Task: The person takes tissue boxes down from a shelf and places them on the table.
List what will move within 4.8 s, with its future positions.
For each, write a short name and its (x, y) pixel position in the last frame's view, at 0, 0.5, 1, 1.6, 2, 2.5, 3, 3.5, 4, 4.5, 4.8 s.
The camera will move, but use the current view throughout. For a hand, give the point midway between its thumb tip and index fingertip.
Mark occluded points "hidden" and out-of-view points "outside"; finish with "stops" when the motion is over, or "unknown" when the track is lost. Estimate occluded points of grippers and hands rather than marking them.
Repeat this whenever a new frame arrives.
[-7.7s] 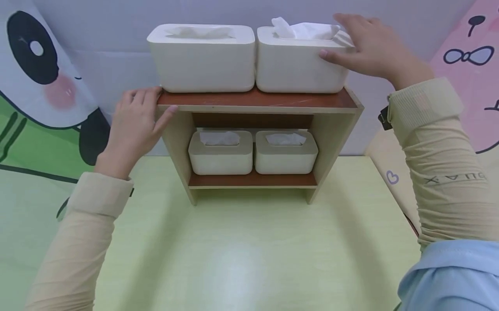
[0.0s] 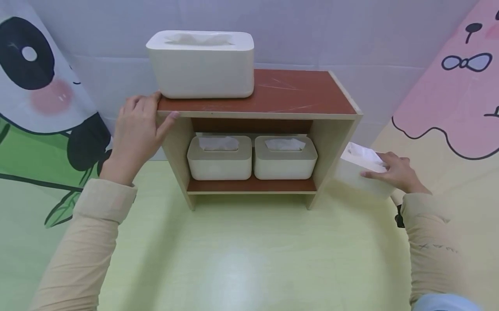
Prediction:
cream tissue box: (365, 171) (356, 180) (348, 190) (347, 193) (345, 193) (345, 193) (350, 190) (353, 185) stops
right hand: (360, 164) (352, 176) (346, 185) (345, 189) (344, 191) (345, 191) (359, 191) (367, 187) (366, 186) (370, 180) (369, 169)

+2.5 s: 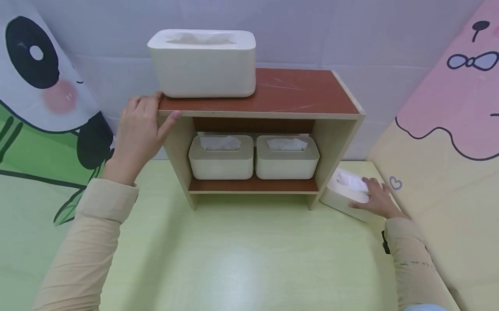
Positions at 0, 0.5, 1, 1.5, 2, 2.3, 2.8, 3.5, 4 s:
cream tissue box: (348, 194) (352, 191) (355, 186) stops
right hand: (347, 192) (362, 192) (370, 188) (369, 187) (373, 180) (372, 169) (368, 145) (369, 99) (340, 82)

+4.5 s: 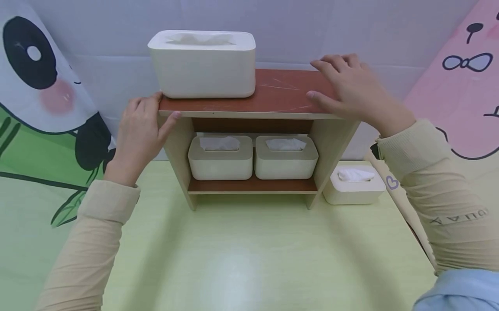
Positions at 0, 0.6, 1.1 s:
right hand: (302, 78) (270, 59) (244, 41)

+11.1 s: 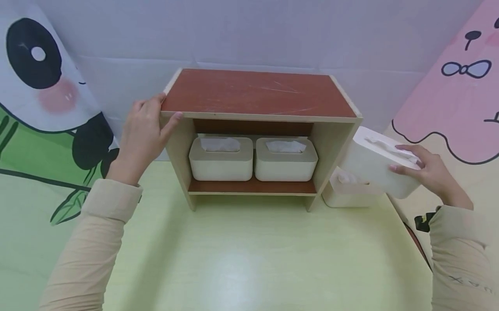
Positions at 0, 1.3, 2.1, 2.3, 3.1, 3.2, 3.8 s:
cream tissue box: (382, 162) (364, 210) (356, 224) (355, 226) (356, 227) (356, 227) (357, 224)
right hand: (387, 156) (368, 207) (356, 223) (355, 224) (357, 230) (357, 231) (362, 226)

